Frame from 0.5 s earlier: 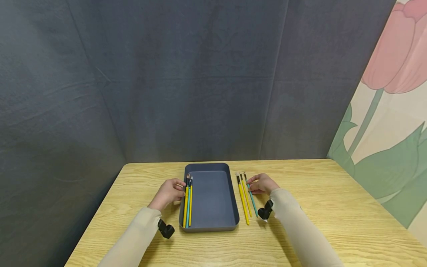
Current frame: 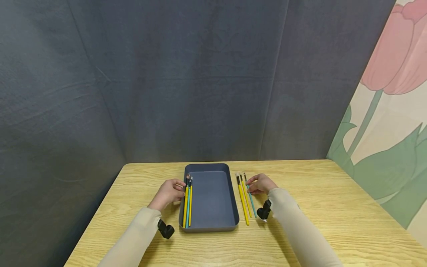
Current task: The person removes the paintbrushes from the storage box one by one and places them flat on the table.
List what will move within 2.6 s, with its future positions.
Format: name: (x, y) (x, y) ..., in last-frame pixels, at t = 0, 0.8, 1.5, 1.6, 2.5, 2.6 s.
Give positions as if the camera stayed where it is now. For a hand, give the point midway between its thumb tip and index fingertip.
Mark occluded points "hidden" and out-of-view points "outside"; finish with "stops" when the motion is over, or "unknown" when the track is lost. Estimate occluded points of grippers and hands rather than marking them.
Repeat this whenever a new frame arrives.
right hand: (252, 188) (252, 187) (249, 176) (247, 175) (221, 173) (217, 173)

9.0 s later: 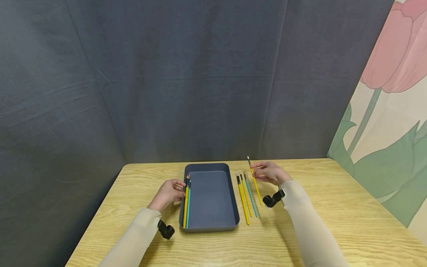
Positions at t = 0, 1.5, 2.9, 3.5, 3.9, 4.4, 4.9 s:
thin yellow paintbrush: (255, 181) (254, 194) (254, 195) (255, 196) (255, 195) (255, 195) hidden
right hand: (257, 171) (256, 185) (254, 187) (256, 185) (257, 182) (247, 174) (224, 173)

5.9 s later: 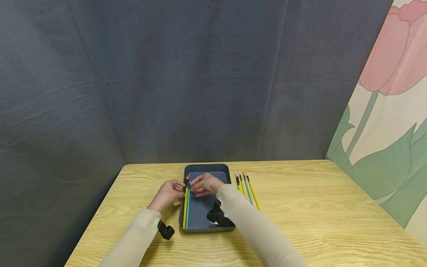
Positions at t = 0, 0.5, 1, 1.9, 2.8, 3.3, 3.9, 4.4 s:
long teal paintbrush: (188, 203) (188, 203) (188, 203) (190, 203) (192, 203) (193, 202) (196, 201) (200, 197)
right hand: (196, 188) (194, 193) (193, 196) (193, 196) (194, 196) (194, 196) (197, 191) (200, 185)

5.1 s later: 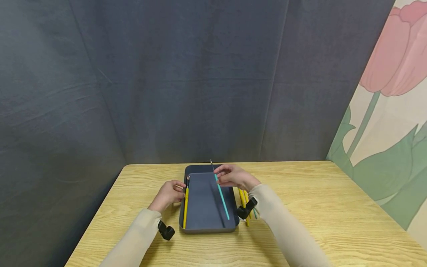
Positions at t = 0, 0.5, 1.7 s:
long teal paintbrush: (220, 190) (241, 190) (261, 197)
right hand: (221, 177) (243, 178) (262, 185)

